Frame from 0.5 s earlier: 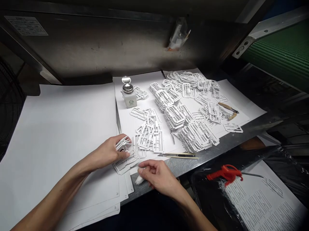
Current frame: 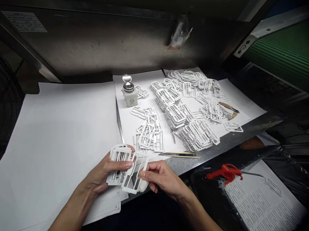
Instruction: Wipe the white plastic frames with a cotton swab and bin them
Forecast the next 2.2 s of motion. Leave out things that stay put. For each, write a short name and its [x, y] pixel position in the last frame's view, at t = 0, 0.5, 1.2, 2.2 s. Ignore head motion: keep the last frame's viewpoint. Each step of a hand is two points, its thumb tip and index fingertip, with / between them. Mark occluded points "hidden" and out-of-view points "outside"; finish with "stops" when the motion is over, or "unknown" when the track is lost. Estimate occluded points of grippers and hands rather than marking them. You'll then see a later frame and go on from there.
single white plastic frame: [135, 173] [139, 174] [141, 167] [141, 160]
white cotton wad: [143, 184] [146, 153] [154, 163] [159, 170]
left hand: [133, 163]/[133, 153] [138, 162]/[133, 152] [139, 157]/[132, 148] [136, 154]/[130, 145]
right hand: [141, 174]/[143, 183] [148, 156]/[146, 148] [154, 170]/[150, 162] [161, 176]/[158, 169]

